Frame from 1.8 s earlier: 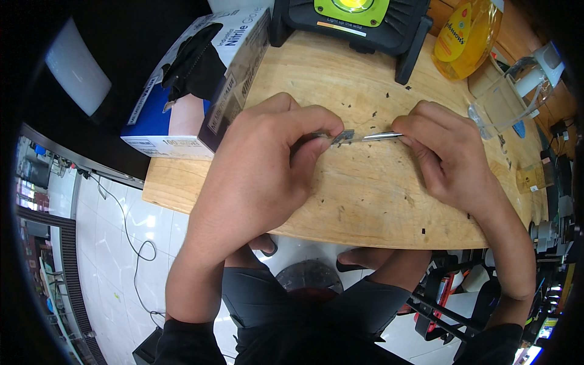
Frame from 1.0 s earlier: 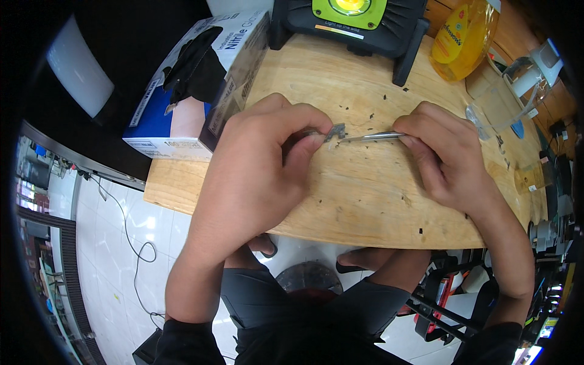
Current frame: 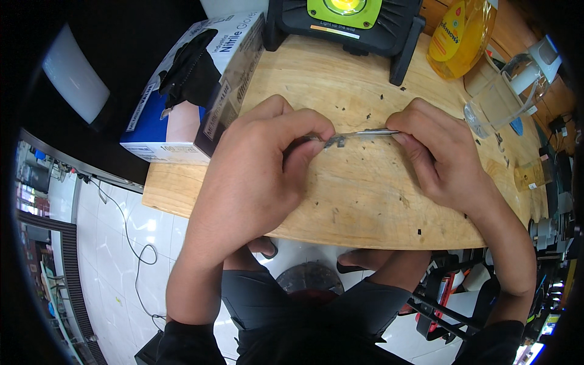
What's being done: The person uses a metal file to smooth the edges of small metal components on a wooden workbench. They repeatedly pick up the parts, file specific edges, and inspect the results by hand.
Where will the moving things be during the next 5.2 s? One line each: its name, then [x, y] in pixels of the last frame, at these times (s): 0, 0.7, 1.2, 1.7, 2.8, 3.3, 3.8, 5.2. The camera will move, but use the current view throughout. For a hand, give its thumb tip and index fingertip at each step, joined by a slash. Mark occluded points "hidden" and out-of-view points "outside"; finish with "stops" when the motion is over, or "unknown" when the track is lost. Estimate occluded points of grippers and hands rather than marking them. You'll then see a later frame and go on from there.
right hand: [400, 139]/[395, 128] [403, 145]/[395, 131] [403, 145]/[394, 130] [400, 142]/[392, 130] [404, 139]/[396, 125] [411, 144]/[382, 121] [399, 141]/[387, 128] [404, 146]/[392, 131]

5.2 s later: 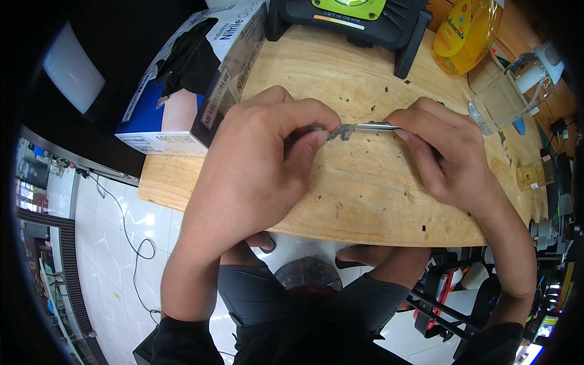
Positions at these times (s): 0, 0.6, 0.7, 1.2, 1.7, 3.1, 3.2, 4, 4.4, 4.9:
slim silver metal file: [376, 126] [378, 128] [378, 128] [374, 139] [374, 132] stops

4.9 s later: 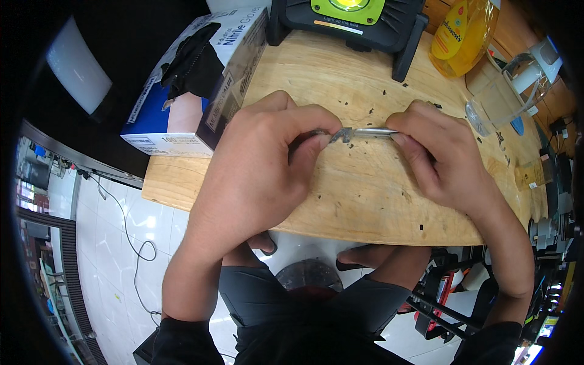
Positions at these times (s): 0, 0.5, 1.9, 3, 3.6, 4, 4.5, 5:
slim silver metal file: [377, 132] [374, 127] [368, 138] [373, 129] [373, 76] [378, 66] [343, 95] [389, 114]
small gray angular metal piece: [340, 134] [339, 133] [340, 133] [342, 135] [332, 108] [330, 106] [338, 109] [391, 51]
left hand: [315, 139]/[325, 130] [315, 138]/[325, 128] [313, 138]/[323, 127] [314, 138]/[324, 128] [312, 118]/[307, 117] [314, 117]/[312, 115] [322, 117]/[319, 115] [381, 55]/[377, 52]
right hand: [401, 140]/[394, 129] [399, 138]/[393, 126] [404, 151]/[392, 133] [402, 142]/[393, 127] [425, 102]/[397, 71] [412, 92]/[384, 65] [377, 89]/[380, 77] [387, 55]/[395, 54]

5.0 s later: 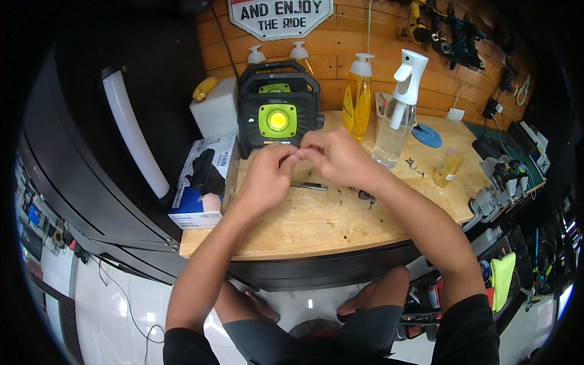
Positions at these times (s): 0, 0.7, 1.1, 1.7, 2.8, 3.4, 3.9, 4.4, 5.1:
small gray angular metal piece: [298, 154] [318, 160] [317, 161] [313, 162] [417, 166] stops
small gray curved metal piece: [366, 195] [366, 195] [366, 195] [366, 195] [366, 195] [366, 195] [367, 195] [363, 205] [332, 178]
left hand: [298, 156]/[298, 153] [311, 161]/[305, 169] [298, 144]/[297, 162] [307, 148]/[306, 166] [304, 155]/[295, 164] [306, 157]/[308, 154] [310, 160]/[317, 153] [313, 167]/[320, 160] [329, 172]/[324, 177]
right hand: [301, 155]/[307, 151] [331, 147]/[335, 153] [322, 152]/[329, 168] [319, 159]/[323, 171] [424, 162]/[425, 163] [397, 174]/[391, 174] [378, 200]/[377, 190] [373, 209]/[368, 200] [341, 180]/[333, 182]

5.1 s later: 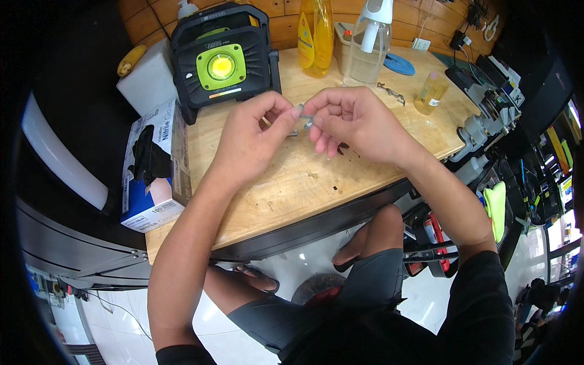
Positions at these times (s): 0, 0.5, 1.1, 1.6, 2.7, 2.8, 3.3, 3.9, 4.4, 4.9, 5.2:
small gray curved metal piece: [305, 117] [301, 99] [285, 97] [286, 97] [295, 90] [295, 90] [290, 96] stops
left hand: [297, 112]/[292, 119] [291, 105]/[288, 110] [272, 107]/[267, 108] [274, 114]/[269, 113] [277, 105]/[268, 115] [284, 102]/[278, 102] [282, 107]/[281, 102] [284, 110]/[284, 111] [288, 104]/[289, 107] stops
right hand: [316, 118]/[305, 123] [305, 106]/[305, 115] [284, 104]/[297, 113] [285, 97]/[295, 114] [296, 88]/[305, 104] [297, 88]/[306, 105] [291, 97]/[294, 109] [292, 99]/[294, 111] [295, 95]/[296, 108] stops

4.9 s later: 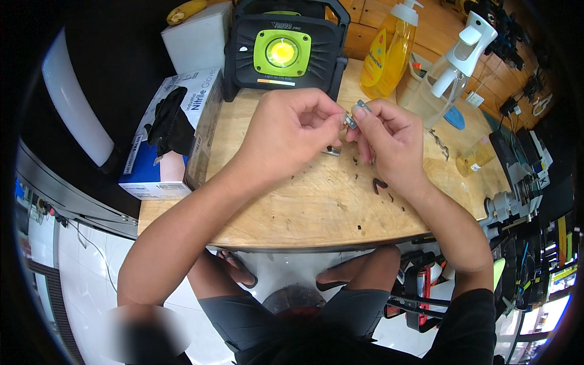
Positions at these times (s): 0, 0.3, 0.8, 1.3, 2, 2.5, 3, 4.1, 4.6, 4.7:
small gray curved metal piece: [354, 116] [353, 117] [353, 113] [351, 124] [350, 122] [353, 113] [347, 112] [350, 107] [345, 102] [346, 102]
left hand: [339, 121]/[342, 120] [341, 121]/[343, 120] [346, 124]/[345, 122] [329, 130]/[328, 126] [328, 138]/[332, 131] [320, 107]/[325, 95] [331, 116]/[331, 108] [342, 109]/[335, 105] [338, 85]/[340, 108] [337, 85]/[337, 107]
right hand: [356, 111]/[348, 126] [354, 113]/[347, 127] [356, 110]/[348, 126] [355, 118]/[351, 140] [349, 119]/[346, 139] [359, 107]/[351, 121] [353, 105]/[346, 124] [356, 104]/[345, 116] [347, 109]/[339, 114] [347, 109]/[339, 112]

